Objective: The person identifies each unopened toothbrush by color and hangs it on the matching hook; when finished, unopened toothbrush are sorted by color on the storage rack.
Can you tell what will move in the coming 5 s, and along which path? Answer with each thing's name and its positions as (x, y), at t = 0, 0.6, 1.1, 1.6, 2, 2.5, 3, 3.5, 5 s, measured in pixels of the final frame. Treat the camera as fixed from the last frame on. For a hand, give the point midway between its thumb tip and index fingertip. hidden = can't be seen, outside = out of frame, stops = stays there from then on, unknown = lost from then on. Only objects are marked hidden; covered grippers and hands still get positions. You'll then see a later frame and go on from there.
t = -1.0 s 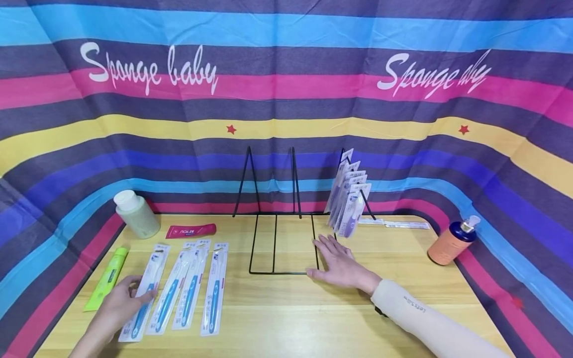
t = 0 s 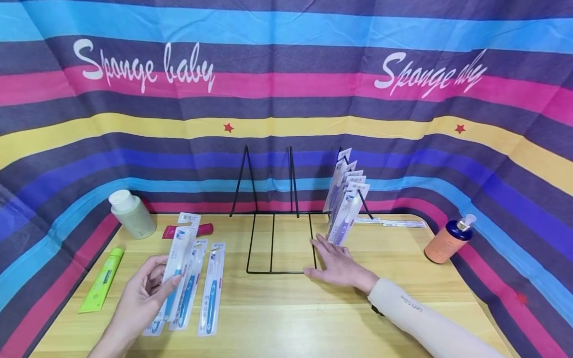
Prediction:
packaged blue toothbrush: (177, 267) (214, 258) (229, 249) (239, 212) (244, 187) (248, 179) stops
packaged blue toothbrush: (155, 324) (155, 324) (155, 324) (155, 324) (155, 324) (155, 324) (155, 324) (155, 324) (166, 279)
left hand: (172, 269) (210, 267) (226, 257) (234, 217) (237, 189) (235, 179) (214, 200) (184, 234) (158, 275)

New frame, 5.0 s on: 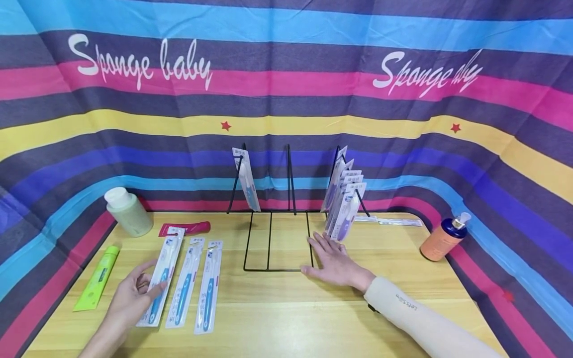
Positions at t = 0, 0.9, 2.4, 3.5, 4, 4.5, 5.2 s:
packaged blue toothbrush: (163, 277) (205, 252) (243, 214) (246, 186) stops
left hand: (155, 273) (193, 252) (232, 224) (236, 196) (225, 216) (186, 256) (177, 284)

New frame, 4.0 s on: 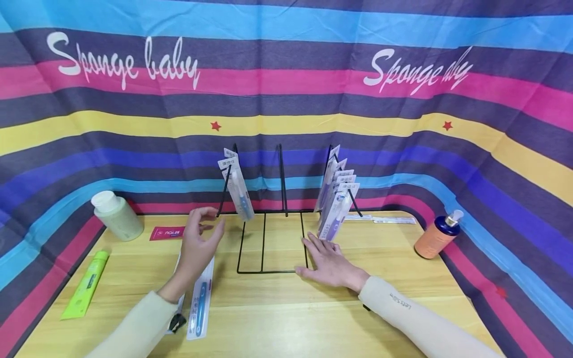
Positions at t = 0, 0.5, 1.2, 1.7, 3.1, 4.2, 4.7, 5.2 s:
packaged blue toothbrush: (180, 298) (180, 298) (179, 286) (175, 290) (220, 254) (231, 199) stops
left hand: (216, 218) (176, 260) (168, 289) (173, 291) (220, 268) (226, 203) (218, 210) (197, 259)

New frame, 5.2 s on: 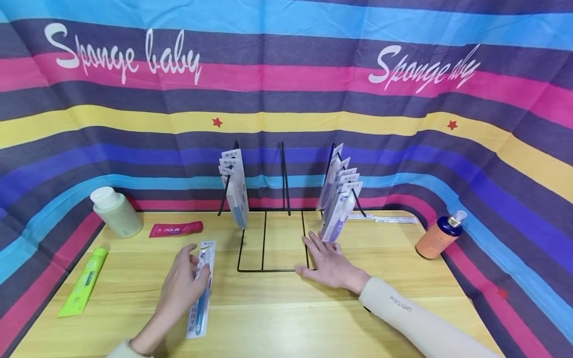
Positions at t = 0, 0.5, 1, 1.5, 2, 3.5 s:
packaged blue toothbrush: (201, 295) (201, 291) (198, 290) (199, 265) (210, 266) (230, 207)
left hand: (198, 257) (194, 284) (201, 289) (200, 278) (215, 280) (228, 210)

